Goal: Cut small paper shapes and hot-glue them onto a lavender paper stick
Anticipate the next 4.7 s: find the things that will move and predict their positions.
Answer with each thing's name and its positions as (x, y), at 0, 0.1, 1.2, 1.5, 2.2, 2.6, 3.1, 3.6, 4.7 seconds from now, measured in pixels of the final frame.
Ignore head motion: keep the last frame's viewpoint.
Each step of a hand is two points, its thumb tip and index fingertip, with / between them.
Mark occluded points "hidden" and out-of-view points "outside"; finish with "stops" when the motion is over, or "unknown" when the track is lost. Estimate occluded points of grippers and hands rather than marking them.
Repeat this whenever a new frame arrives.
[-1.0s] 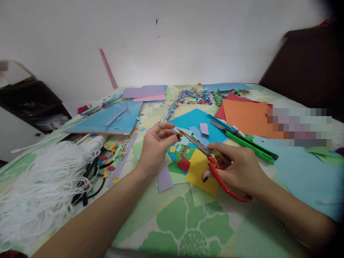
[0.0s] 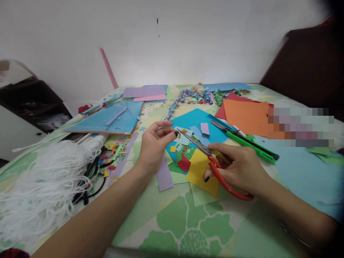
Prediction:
small yellow paper cutout: (181, 131) hidden hidden hidden (170, 133) (178, 132) (183, 136) (188, 140) (185, 138)
left hand: (178, 135)/(173, 125) (177, 134)/(172, 125) (171, 148)/(174, 150) (171, 148)/(174, 149) (176, 135)/(174, 124) (179, 132)/(175, 130) (187, 139)/(181, 137) (190, 144)/(186, 142) (188, 141)/(182, 139)
right hand: (205, 167)/(206, 155) (206, 166)/(206, 154) (208, 160)/(209, 148) (209, 160)/(209, 148) (208, 161)/(211, 146) (207, 162)/(210, 147) (203, 169)/(205, 149) (206, 168)/(206, 150) (206, 165)/(207, 153)

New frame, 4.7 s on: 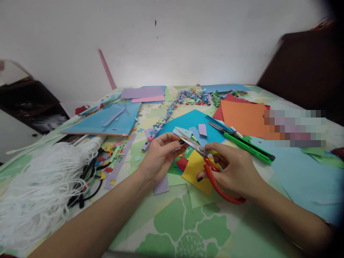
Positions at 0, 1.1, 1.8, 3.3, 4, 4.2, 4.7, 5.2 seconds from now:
left hand: (185, 143)/(179, 141) (178, 137)/(174, 137) (185, 145)/(185, 141) (183, 149)/(184, 143) (181, 146)/(181, 142) (180, 144)/(181, 140) (183, 148)/(187, 144) (183, 148)/(185, 144)

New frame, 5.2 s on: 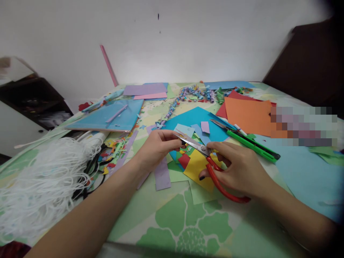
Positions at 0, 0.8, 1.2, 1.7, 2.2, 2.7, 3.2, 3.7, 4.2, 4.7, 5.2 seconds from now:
left hand: (185, 144)/(188, 141) (183, 142)/(182, 137) (184, 141)/(182, 137) (182, 139)/(179, 134) (181, 138)/(173, 130) (181, 135)/(170, 125) (181, 135)/(171, 124) (181, 135)/(171, 125) (182, 137)/(172, 128) (181, 137)/(173, 128) (183, 140)/(177, 130)

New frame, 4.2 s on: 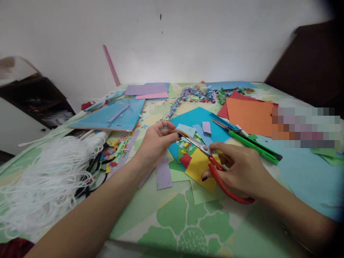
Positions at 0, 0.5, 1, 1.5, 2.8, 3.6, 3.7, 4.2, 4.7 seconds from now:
left hand: (184, 136)/(174, 128) (183, 137)/(175, 128) (185, 139)/(179, 130) (187, 135)/(186, 133) (187, 139)/(186, 140) (185, 138)/(184, 137) (186, 138)/(184, 138) (185, 137)/(184, 136) (183, 136)/(182, 135)
right hand: (208, 167)/(208, 152) (208, 167)/(208, 152) (206, 169)/(206, 154) (203, 171)/(205, 154) (207, 174)/(205, 159) (205, 173)/(204, 158) stops

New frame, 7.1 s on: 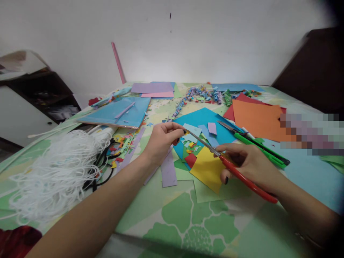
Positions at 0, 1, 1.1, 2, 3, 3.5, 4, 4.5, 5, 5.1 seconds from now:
red and yellow handled scissors: (221, 156) (223, 153) (226, 149) (234, 145) stops
small yellow paper cutout: (187, 132) (187, 132) (187, 131) (213, 151) (213, 150) (213, 152) (214, 152) (215, 155) stops
left hand: (186, 133)/(186, 132) (186, 131)/(185, 130) (187, 132)/(186, 131) (214, 156)/(213, 156) (215, 156)/(214, 155) (220, 159)/(214, 158) (220, 154)/(214, 155) (167, 144)/(168, 141) (157, 141)/(158, 139) (155, 143)/(158, 138)
right hand: (215, 170)/(211, 158) (214, 165)/(215, 153) (217, 158)/(221, 148) (218, 154)/(214, 160) (217, 157)/(216, 159) (217, 158)/(219, 161) (221, 154)/(219, 156) (218, 154)/(221, 157) (216, 154)/(218, 156) (215, 154)/(217, 155)

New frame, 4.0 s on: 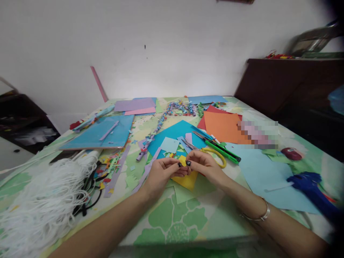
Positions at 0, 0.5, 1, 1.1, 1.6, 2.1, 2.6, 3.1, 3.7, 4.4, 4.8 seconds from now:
small yellow paper cutout: (183, 161) (186, 163) (185, 165) (185, 164) (185, 151) (172, 139) (173, 143) (173, 143) (175, 143) (170, 149) (173, 147)
decorated lavender paper stick: (146, 147) (146, 147) (144, 141) (144, 142) (146, 141) (168, 134) (172, 136) (174, 137) (176, 137) (167, 140) (168, 146)
left hand: (185, 163)/(184, 163) (149, 160)/(150, 157) (142, 157)/(142, 154) (140, 158)/(142, 154) (144, 150)/(147, 147) (169, 155)/(166, 151) (172, 162)/(170, 153) (173, 164)/(171, 156) (179, 165)/(175, 155) (173, 157)/(169, 150) (172, 158)/(171, 151)
right hand: (188, 162)/(187, 164) (187, 162)/(191, 164) (186, 162)/(189, 163) (185, 162)/(188, 162) (185, 151)/(187, 150) (175, 139)/(175, 139) (176, 143)/(177, 145) (176, 142)/(177, 143) (179, 144)/(178, 144) (174, 149)/(172, 148) (176, 146)/(176, 147)

